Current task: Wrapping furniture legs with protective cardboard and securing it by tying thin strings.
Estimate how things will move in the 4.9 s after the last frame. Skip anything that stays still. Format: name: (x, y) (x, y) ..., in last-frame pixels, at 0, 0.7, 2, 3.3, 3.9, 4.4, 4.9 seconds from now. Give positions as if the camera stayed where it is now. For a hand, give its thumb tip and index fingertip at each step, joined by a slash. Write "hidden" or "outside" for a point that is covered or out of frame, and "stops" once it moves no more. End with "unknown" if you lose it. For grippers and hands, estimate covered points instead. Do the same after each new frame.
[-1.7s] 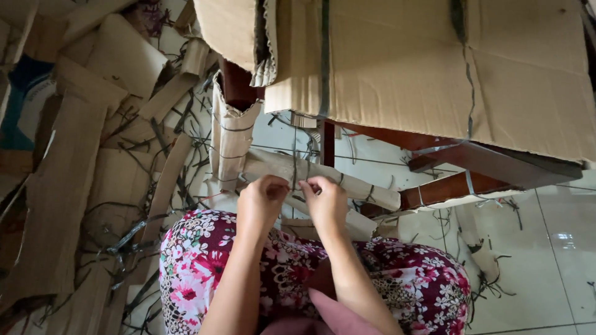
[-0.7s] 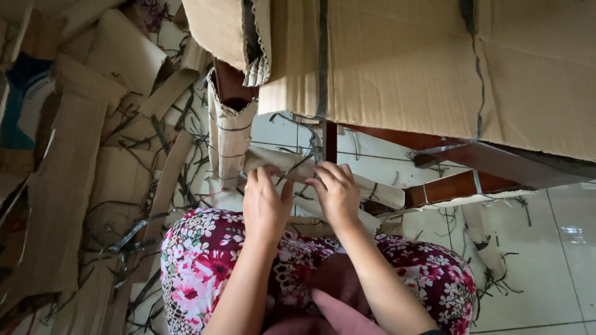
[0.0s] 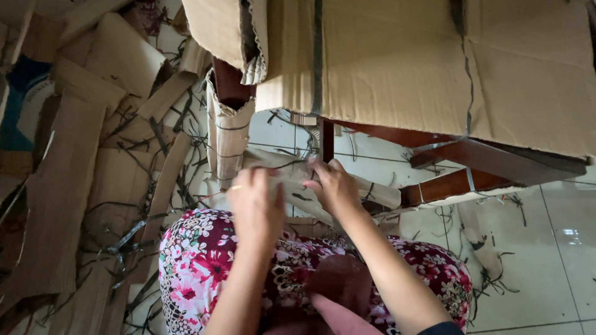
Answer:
thin dark string piece: (284, 166) (273, 153) (266, 155) stops
thin dark string piece: hidden hidden (311, 186) (318, 172) (319, 174) (311, 176) (311, 179)
left hand: (281, 187)/(276, 175) (286, 191)/(281, 165) (306, 188)/(310, 188) (312, 207)/(319, 205) (310, 181)/(308, 162) (309, 185)/(287, 145) (308, 187)/(287, 146)
right hand: (307, 182)/(313, 168) (313, 186)/(310, 164) (314, 184)/(310, 162) (325, 185)/(319, 185) (324, 186)/(318, 188) (320, 175)/(316, 174) (327, 173)/(319, 176)

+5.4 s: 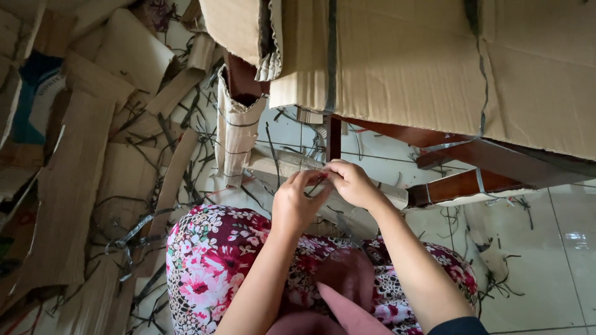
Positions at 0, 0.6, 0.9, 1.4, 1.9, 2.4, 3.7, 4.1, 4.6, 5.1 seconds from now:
thin dark string piece: (318, 184) (318, 177) (319, 175) (318, 169) (329, 169) (331, 163) (323, 166) (323, 165) (322, 167) (318, 171)
left hand: (329, 190)/(320, 175) (313, 197)/(312, 199) (315, 201)/(317, 202) (319, 182)/(320, 178) (317, 174)/(314, 167) (322, 174)/(322, 171) (319, 175)/(321, 171) (317, 169)/(318, 170) (317, 171)/(316, 167) (313, 170)/(312, 163)
right hand: (327, 173)/(321, 178) (326, 164)/(323, 165) (323, 160)/(320, 162) (320, 163)/(317, 163) (338, 181)/(336, 166) (335, 174)/(339, 156) (325, 165)/(323, 165) (328, 169)/(326, 159) (329, 176)/(323, 171) (325, 174)/(321, 179)

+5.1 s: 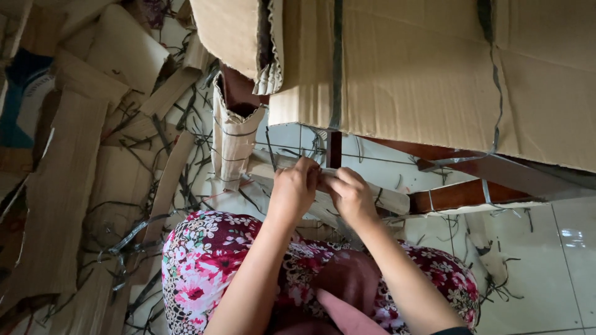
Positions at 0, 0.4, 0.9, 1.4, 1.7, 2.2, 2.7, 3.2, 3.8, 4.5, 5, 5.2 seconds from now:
thin dark string piece: (320, 174) (317, 172) (317, 170) (317, 174) (319, 174) (320, 177) (322, 173) (323, 170) (326, 183) stops
black-handled scissors: hidden hidden hidden hidden hidden hidden hidden hidden (376, 261) (363, 252) (392, 264) (370, 244)
left hand: (314, 173)/(313, 166) (313, 185)/(301, 147) (320, 184)/(311, 150) (314, 181)/(315, 147) (314, 180)/(315, 148) (311, 184)/(312, 150) (314, 188)/(318, 171) (318, 192)/(318, 178) (342, 289)/(360, 285) (337, 214)/(343, 207) (322, 181)/(327, 179) (317, 181)/(319, 176)
right hand: (327, 177)/(324, 183) (325, 177)/(320, 177) (328, 178)/(319, 175) (323, 185)/(321, 180) (321, 184)/(319, 179) (327, 175)/(326, 172) (325, 164)/(327, 161) (326, 160)/(320, 158) (385, 231)/(382, 227) (378, 273)/(381, 269) (392, 278)/(397, 258) (380, 259)/(371, 264)

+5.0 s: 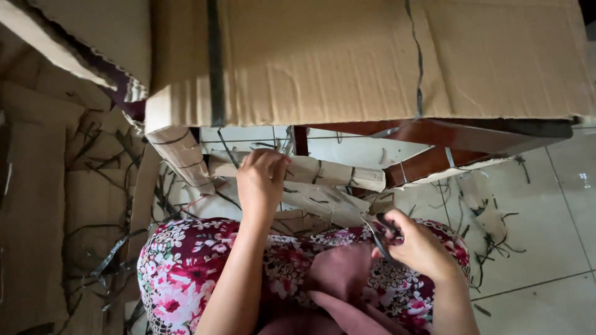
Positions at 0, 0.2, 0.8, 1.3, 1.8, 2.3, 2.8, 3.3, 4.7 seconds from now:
thin dark string piece: (229, 152) (229, 152) (229, 152) (229, 152) (247, 160) (266, 169) (287, 180) (286, 183) (238, 161)
black-handled scissors: (374, 233) (348, 217) (310, 208) (318, 215) (337, 226) hidden hidden hidden hidden
left hand: (282, 161)/(286, 158) (275, 162)/(275, 156) (266, 165)/(269, 157) (261, 161)/(255, 159) (246, 164)/(240, 149) (249, 165)/(244, 153) (278, 192)/(280, 186) (268, 184)/(275, 179) (239, 195)/(241, 194)
right hand: (378, 246)/(381, 225) (361, 229)/(354, 236) (343, 216)/(313, 237) (322, 240)/(325, 232) (347, 241)/(352, 236) (254, 189)/(253, 198) (289, 209)/(287, 210) (285, 213)/(288, 213) (232, 157)/(238, 142)

